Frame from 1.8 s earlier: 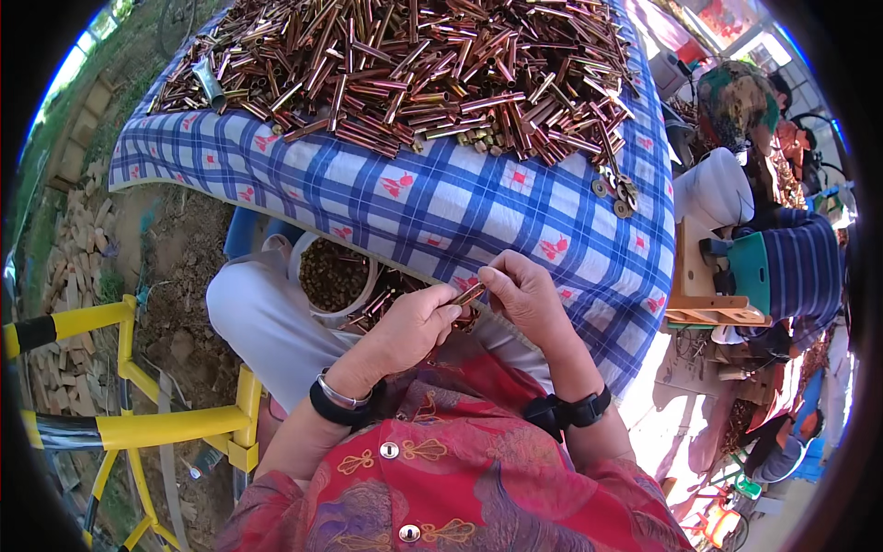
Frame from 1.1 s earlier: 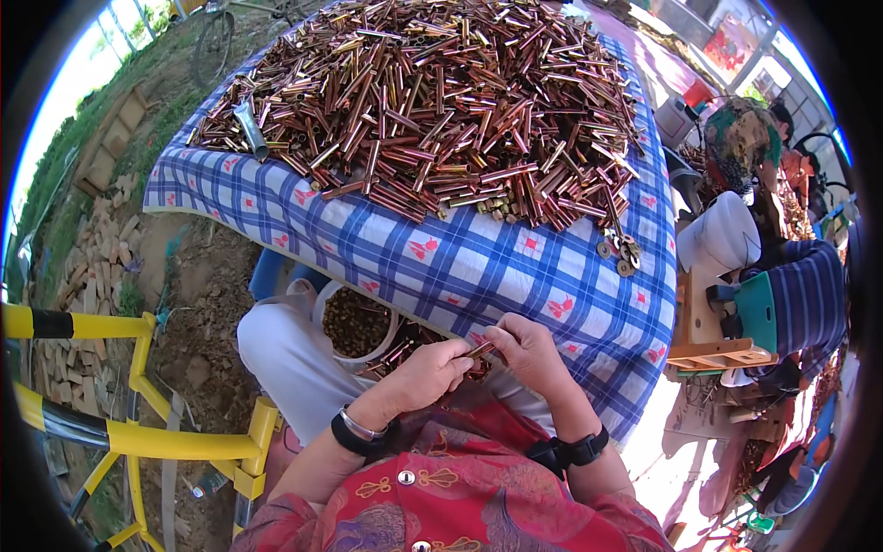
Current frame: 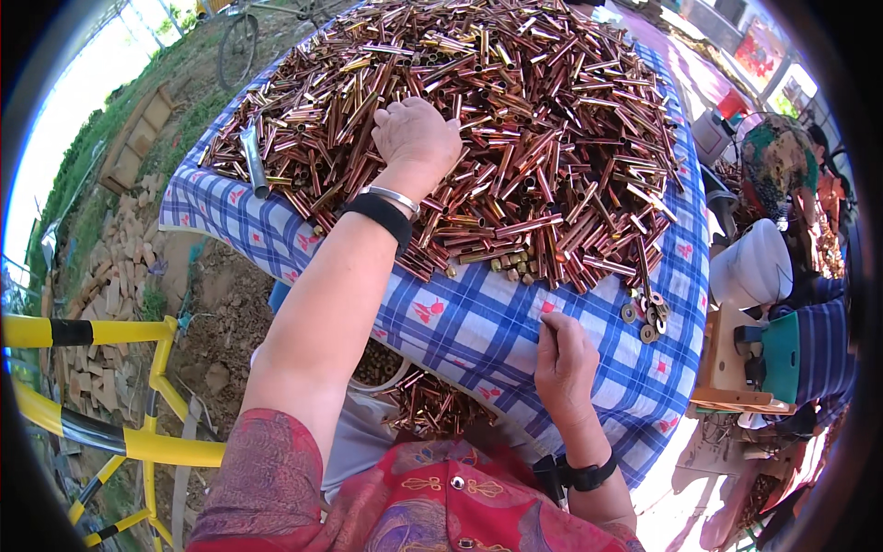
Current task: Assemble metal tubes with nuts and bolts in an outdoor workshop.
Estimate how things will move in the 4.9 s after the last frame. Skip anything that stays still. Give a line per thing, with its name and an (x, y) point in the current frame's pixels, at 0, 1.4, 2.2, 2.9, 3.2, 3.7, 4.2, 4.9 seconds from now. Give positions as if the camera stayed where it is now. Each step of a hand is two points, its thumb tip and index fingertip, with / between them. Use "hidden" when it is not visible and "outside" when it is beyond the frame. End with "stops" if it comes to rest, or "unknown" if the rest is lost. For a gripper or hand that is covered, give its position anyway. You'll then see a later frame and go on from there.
long brass-coloured bolt: hidden hidden hidden (381, 91) (406, 82) (451, 68) (499, 58) (516, 73)
left hand: (456, 123)/(410, 113) (550, 201)/(545, 174) (375, 164)/(358, 156) (370, 111)/(364, 108) (385, 98)/(381, 91) (378, 110)/(370, 97) (488, 79)/(475, 72) (515, 97)/(516, 92)
right hand: (544, 328)/(548, 319) (538, 337)/(540, 319) (538, 336)/(540, 320) (539, 339)/(541, 319) (533, 344)/(534, 326) stops

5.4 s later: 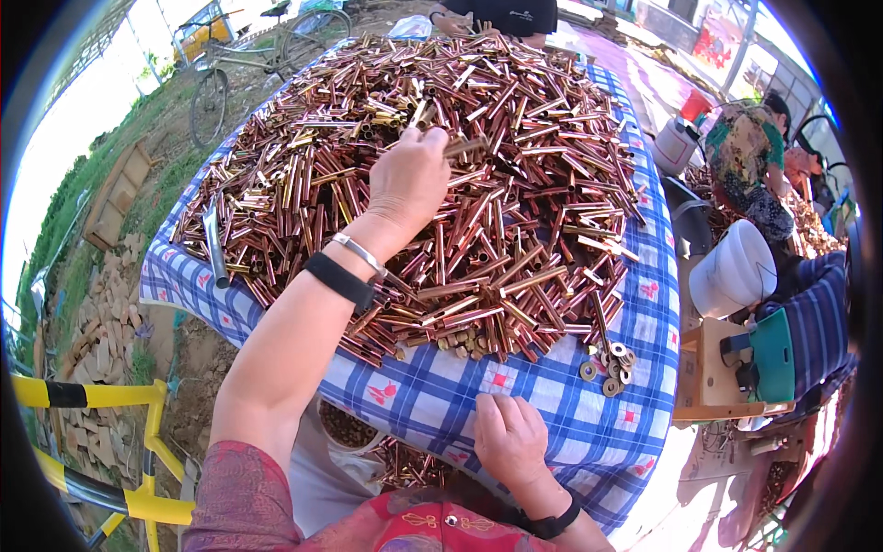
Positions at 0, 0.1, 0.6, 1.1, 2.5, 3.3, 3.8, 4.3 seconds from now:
long brass-coloured bolt: (465, 146) (440, 137) (531, 358) hidden (509, 382) stops
long brass-coloured bolt: hidden hidden (527, 305) hidden (497, 370) stops
left hand: (440, 156)/(437, 149) (438, 149)/(424, 150) (512, 357)/(518, 342) (518, 329)/(524, 309) (282, 154)/(274, 132) (310, 150)/(299, 136) (284, 176)/(283, 176) (423, 138)/(417, 110)
right hand: (485, 414)/(484, 396) (485, 416)/(481, 396) (482, 415)/(480, 398) (504, 397)/(512, 369) (494, 410)/(495, 384) stops

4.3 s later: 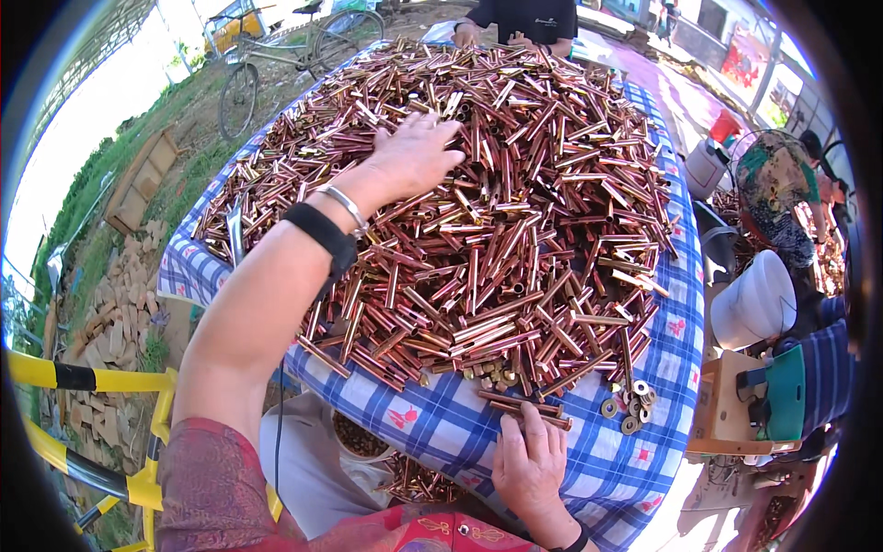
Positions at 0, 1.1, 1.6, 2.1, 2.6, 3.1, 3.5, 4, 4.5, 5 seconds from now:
long brass-coloured bolt: hidden hidden hidden hidden hidden hidden (444, 158) (450, 199) (352, 179) (447, 238)
left hand: (457, 154)/(451, 123) (363, 136)/(358, 127) (415, 164)/(410, 149) (434, 246)/(440, 232) (475, 191)/(471, 182) (464, 208)/(462, 205) (426, 179)/(435, 172) (445, 172)/(444, 179) (373, 181)/(375, 189) (450, 257)/(447, 234)

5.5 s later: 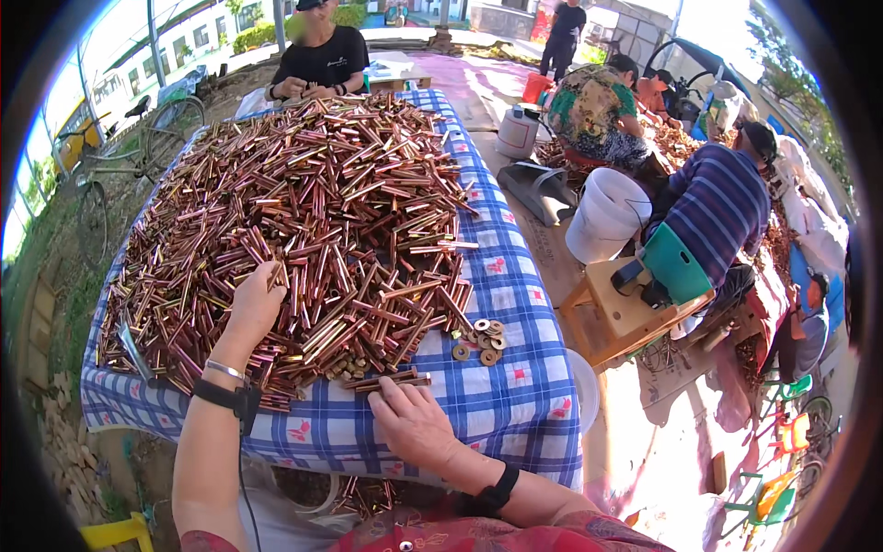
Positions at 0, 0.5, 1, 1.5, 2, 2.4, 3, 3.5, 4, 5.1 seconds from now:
long brass-coloured bolt: (275, 273) (295, 267) (384, 258) (388, 245) (404, 266) (403, 272) (405, 321) stops
left hand: (282, 286)/(275, 264) (297, 283)/(297, 272) (373, 277)/(368, 269) (377, 270)/(369, 256) (392, 282)/(387, 279) (385, 288)/(388, 273) (363, 339)/(362, 320) (373, 382)/(366, 335) (376, 393)/(363, 347) (373, 384)/(362, 341)
right hand: (384, 418)/(375, 395) (390, 418)/(376, 396) (387, 418)/(376, 397) (385, 423)/(375, 396) (385, 424)/(375, 399) (384, 427)/(373, 402) (405, 397)/(397, 377) (464, 223)/(459, 217) (440, 159)/(441, 148) (448, 188)/(449, 181)

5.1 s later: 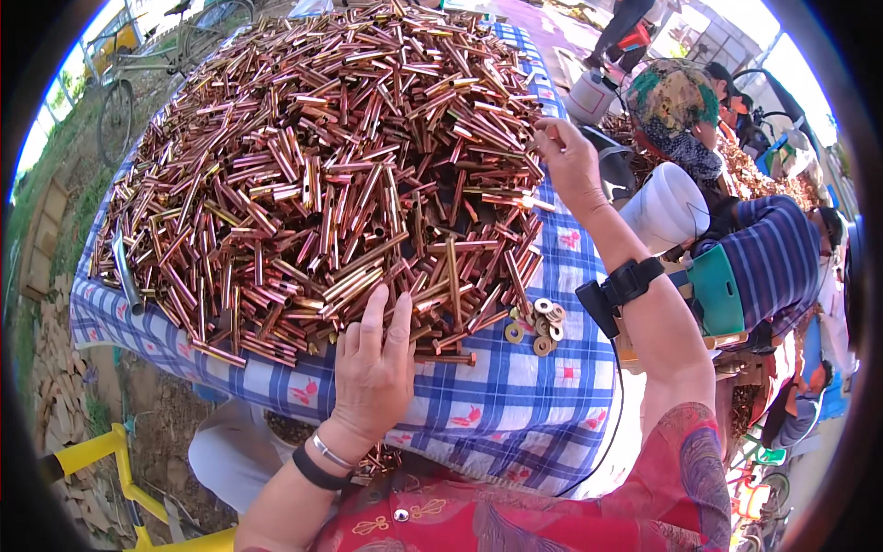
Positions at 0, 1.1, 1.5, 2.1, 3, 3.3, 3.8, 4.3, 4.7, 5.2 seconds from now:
long brass-coloured bolt: hidden (505, 380) (407, 429) (412, 428) (406, 435) (357, 424) (316, 416) (299, 411) (278, 410) (279, 411)
flat metal washer: hidden (513, 337) (513, 337) (509, 318) (405, 442) hidden hidden hidden hidden hidden
left hand: (402, 348)/(402, 297) (440, 431)/(441, 413) (418, 426)/(435, 435) (416, 444)/(425, 451) (395, 449)/(409, 452) (355, 435)/(367, 438) (320, 435)/(329, 433) (306, 430)/(312, 426) (286, 428)/(291, 423) (286, 430)/(292, 423)
right hand: (538, 135)/(539, 128) (525, 395)/(533, 392) (466, 434)/(468, 428) (513, 319)/(523, 317) (421, 442)/(412, 437) (379, 415)/(376, 410) (322, 340)/(327, 325) (334, 347)/(332, 337) (291, 354)/(283, 346) (238, 351)/(240, 335)

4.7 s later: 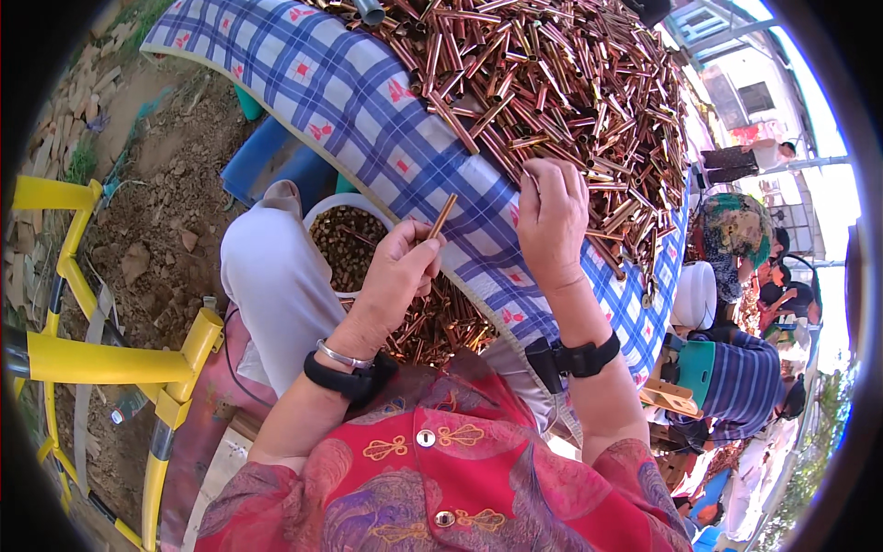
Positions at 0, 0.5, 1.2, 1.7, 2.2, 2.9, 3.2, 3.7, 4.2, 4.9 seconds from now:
long brass-coloured bolt: (441, 219) (437, 222) (484, 266) (481, 268) (466, 268) (496, 299) (508, 307) (524, 327) (527, 335) (527, 337)
copper-coloured metal tube: (454, 121) (444, 120) (541, 228) (495, 258) (480, 263) (511, 298) (522, 307) (538, 329) (542, 339) (542, 340)
small hex nut: hidden hidden hidden hidden hidden (530, 291) (543, 304) (554, 326) (557, 337) (562, 338)
left hand: (436, 242)/(442, 241) (432, 244)/(438, 242) (471, 283)/(477, 284) (480, 276)/(487, 283) (460, 276)/(465, 276) (487, 302)/(486, 301) (498, 309)/(496, 310) (514, 328)/(511, 326) (523, 334)/(519, 332) (523, 332)/(518, 337)
right hand: (528, 178)/(530, 167) (459, 138)/(473, 128) (539, 226)/(527, 223) (524, 252)/(524, 248) (535, 210)/(544, 206) (530, 291)/(532, 283) (540, 308)/(543, 296) (551, 333)/(555, 321) (556, 341)/(562, 330) (560, 343)/(566, 334)

